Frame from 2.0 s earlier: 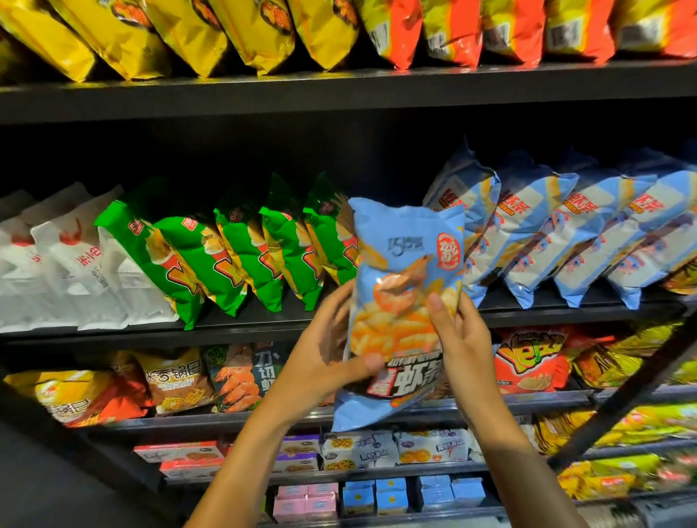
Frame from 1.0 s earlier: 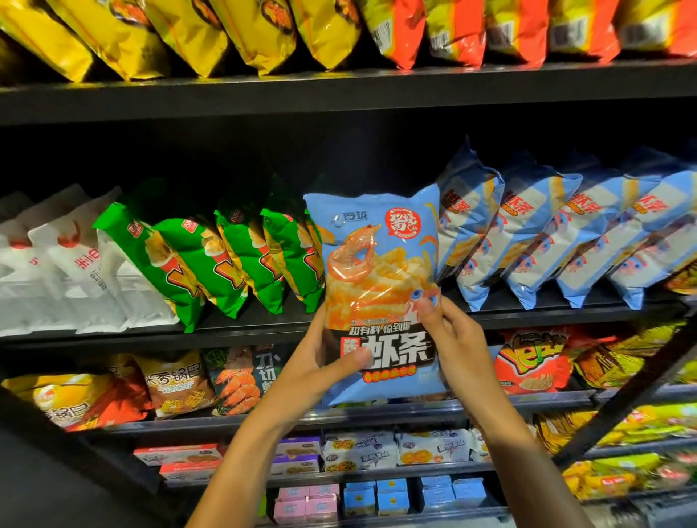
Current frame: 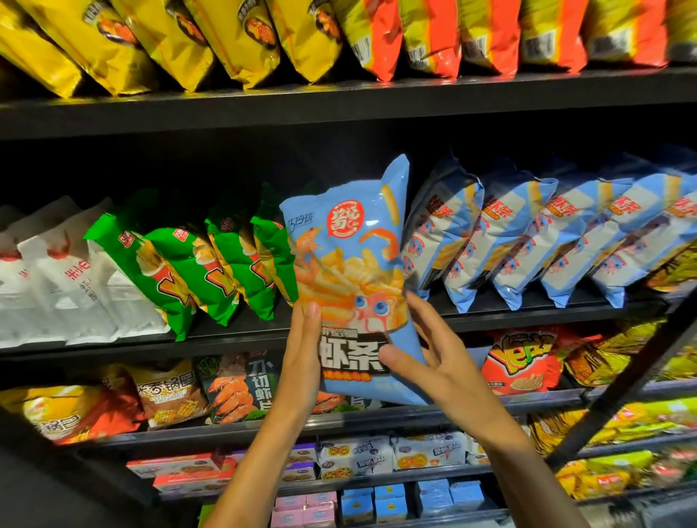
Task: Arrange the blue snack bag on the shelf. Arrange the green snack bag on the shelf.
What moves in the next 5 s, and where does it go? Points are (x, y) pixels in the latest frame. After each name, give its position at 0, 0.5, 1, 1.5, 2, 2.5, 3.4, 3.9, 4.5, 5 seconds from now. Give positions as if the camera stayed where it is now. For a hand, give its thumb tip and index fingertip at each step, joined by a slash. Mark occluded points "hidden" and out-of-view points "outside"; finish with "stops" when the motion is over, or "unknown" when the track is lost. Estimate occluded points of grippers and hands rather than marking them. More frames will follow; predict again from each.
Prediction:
blue shrimp stick bag: (352, 288) (401, 278) (411, 306) (428, 307) (441, 331) (449, 341) (436, 317) (389, 266) (400, 198) (397, 215)
left hand: (319, 299)/(324, 282) (374, 335)/(334, 260) (377, 374)/(395, 298) (409, 358)/(384, 288) (429, 367)/(391, 284) (388, 331)/(420, 304) (464, 411)/(420, 310) (405, 306)/(354, 253) (401, 253)/(366, 206) (401, 272)/(378, 227)
right hand: (377, 347)/(386, 291) (433, 314)/(427, 278) (474, 308)/(450, 274) (473, 367)/(476, 289) (481, 332)/(469, 307) (523, 320)/(477, 311) (483, 366)/(469, 290) (455, 317)/(455, 255) (415, 270)/(460, 223) (421, 277)/(452, 236)

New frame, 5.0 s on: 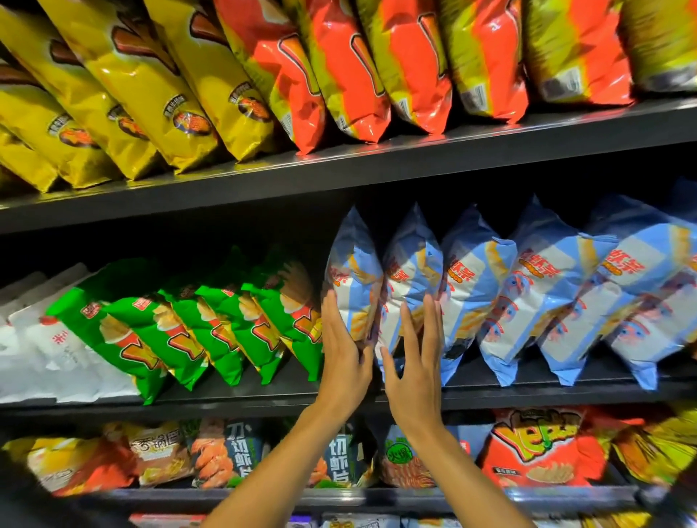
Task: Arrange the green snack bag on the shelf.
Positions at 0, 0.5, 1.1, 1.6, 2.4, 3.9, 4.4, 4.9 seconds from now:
blue shrimp stick bag: (354, 278) (343, 292) stops
green potato stick bag: (293, 314) (293, 314) (283, 305) (275, 320) (202, 388) outside outside outside
green potato stick bag: (248, 324) (248, 324) (204, 343) (166, 341) outside stops
green potato stick bag: (207, 332) (207, 332) (170, 309) (157, 306) (137, 347) stops
left hand: (367, 337)/(330, 292) (271, 345)/(256, 295) (234, 344)/(232, 307) (224, 341)/(226, 303) (167, 368)/(177, 341) (136, 483)/(169, 447) (168, 464)/(185, 447) (156, 443)/(190, 441)
right hand: (386, 344)/(410, 302) (349, 357)/(368, 312) (264, 330)/(301, 291) (272, 330)/(299, 293) (219, 436)/(229, 383) (200, 481)/(201, 464) (204, 482)/(217, 452) (245, 428)/(240, 498)

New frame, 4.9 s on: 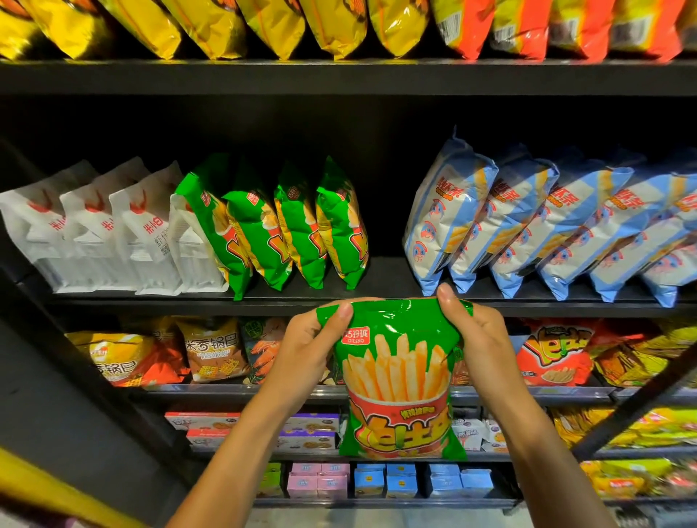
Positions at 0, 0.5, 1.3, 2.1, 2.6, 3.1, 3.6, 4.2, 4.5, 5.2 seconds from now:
green potato stick bag: (396, 376) (393, 379) (393, 320) (399, 307) (384, 291) (371, 292) (407, 298) (416, 303) (414, 300) (394, 259)
left hand: (346, 305)/(376, 304) (332, 299)/(368, 316) (381, 370)/(359, 309) (394, 393)/(368, 306) (356, 316)/(355, 290) (335, 301)/(354, 300) (396, 359)/(363, 273) (383, 322)/(381, 272) (369, 307)/(380, 269) (383, 294)/(358, 252)
right hand: (443, 290)/(433, 344) (446, 287)/(433, 335) (425, 308)/(409, 287) (430, 290)/(418, 278) (434, 291)/(427, 269) (435, 312)/(397, 289) (454, 310)/(452, 268) (458, 333)/(449, 279) (442, 340)/(443, 279) (417, 305)/(439, 233)

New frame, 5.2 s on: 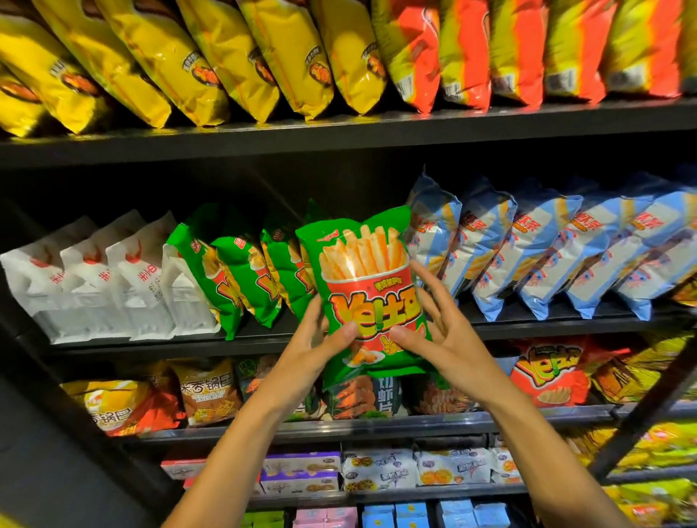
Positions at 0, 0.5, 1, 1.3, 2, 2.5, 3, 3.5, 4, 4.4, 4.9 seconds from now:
green potato stick bag: (365, 294) (369, 238) (392, 230) (386, 244) (366, 252) stops
green potato stick bag: (325, 250) (325, 250) (325, 250) (325, 250) (319, 258) (321, 255) (302, 276) (292, 335) (309, 359) (316, 382) (313, 390)
green potato stick bag: (289, 270) (289, 270) (289, 270) (289, 270) (288, 274) (268, 260) (238, 262) stops
left hand: (359, 327)/(335, 289) (381, 279)/(339, 240) (396, 268)/(363, 227) (389, 292)/(362, 247) (284, 286)/(277, 248) (288, 290)/(288, 248) (312, 316)/(284, 271) (271, 339)/(279, 323) (294, 349)/(285, 313) (309, 369)/(295, 343) (295, 347)/(294, 333)
right hand: (393, 336)/(409, 266) (414, 279)/(461, 237) (410, 281)/(444, 242) (411, 282)/(445, 244) (309, 284)/(335, 238) (325, 260)/(342, 228) (322, 320)/(333, 268) (342, 313)/(377, 265) (323, 335)/(347, 309) (332, 350)/(337, 328) (335, 361)/(334, 340)

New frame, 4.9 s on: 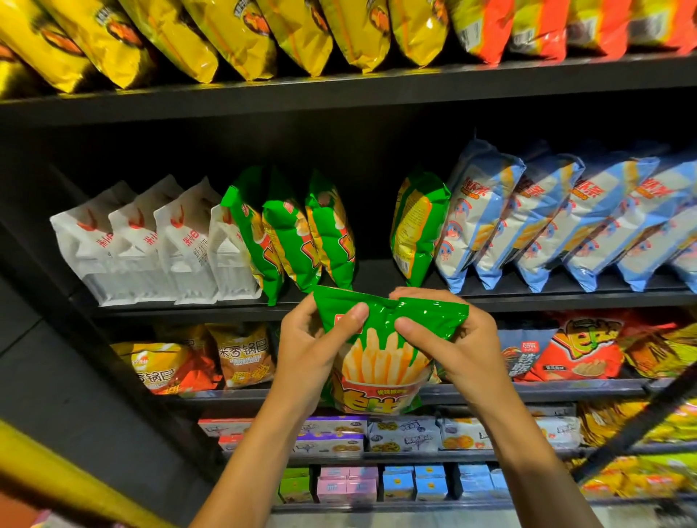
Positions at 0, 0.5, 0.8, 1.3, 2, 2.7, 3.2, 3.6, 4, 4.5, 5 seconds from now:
green potato stick bag: (383, 351) (396, 361) (398, 373) (375, 340) (396, 325) (357, 303) (361, 298) (405, 299) (399, 318) (387, 318) (393, 328)
left hand: (362, 309)/(362, 295) (382, 318)/(379, 309) (366, 304)/(378, 310) (320, 279)/(343, 274) (389, 381)/(368, 304) (330, 307)/(333, 297) (333, 311)/(334, 288) (358, 358)/(347, 278) (393, 377)/(396, 309) (376, 350)/(366, 292) (364, 328)/(373, 291)
right hand: (403, 324)/(400, 303) (410, 325)/(405, 313) (441, 292)/(406, 306) (391, 335)/(389, 306) (428, 291)/(405, 293) (446, 282)/(399, 274) (394, 316)/(391, 289) (444, 299)/(437, 278) (429, 303)/(418, 285) (415, 338)/(416, 287) (422, 309)/(419, 304)

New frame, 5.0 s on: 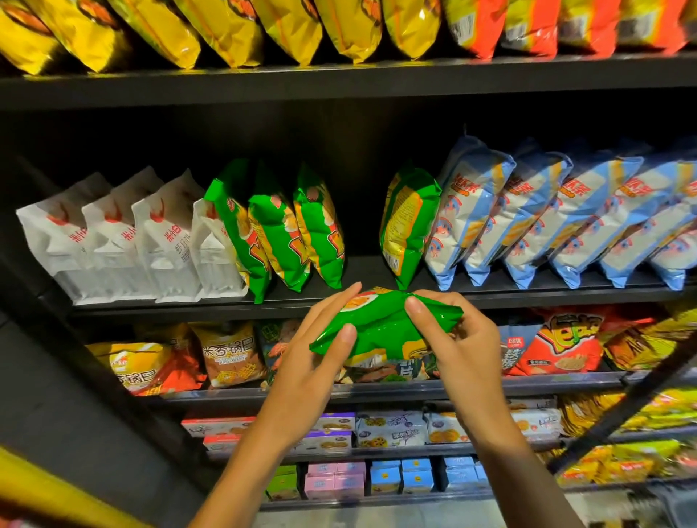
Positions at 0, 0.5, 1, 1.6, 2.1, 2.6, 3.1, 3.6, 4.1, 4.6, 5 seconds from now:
green potato stick bag: (409, 223) (409, 223) (409, 223) (409, 223) (420, 217) (423, 209) (420, 217) (400, 227) stops
green potato stick bag: (384, 327) (374, 320) (371, 285) (353, 255) (363, 197) (374, 213) (368, 220) stops
green potato stick bag: (319, 229) (319, 229) (319, 229) (319, 229) (319, 229) (319, 229) (319, 229) (301, 207) (292, 223) (265, 228) (196, 284)
left hand: (355, 327)/(364, 289) (319, 301)/(346, 290) (349, 309)/(366, 275) (361, 276)/(340, 242) (376, 241)/(338, 194) (381, 253)/(357, 207) (357, 247)/(336, 194) (268, 251)/(264, 202) (260, 248)/(268, 208) (266, 266)/(262, 216) (254, 303)/(252, 272)
right hand: (414, 307)/(411, 302) (435, 291)/(404, 293) (422, 278)/(401, 268) (379, 282)/(391, 232) (404, 238)/(452, 194) (400, 244)/(448, 198) (392, 247)/(450, 198) (295, 237)/(336, 203) (301, 237)/(333, 206) (307, 242)/(332, 206) (250, 344)/(265, 295)

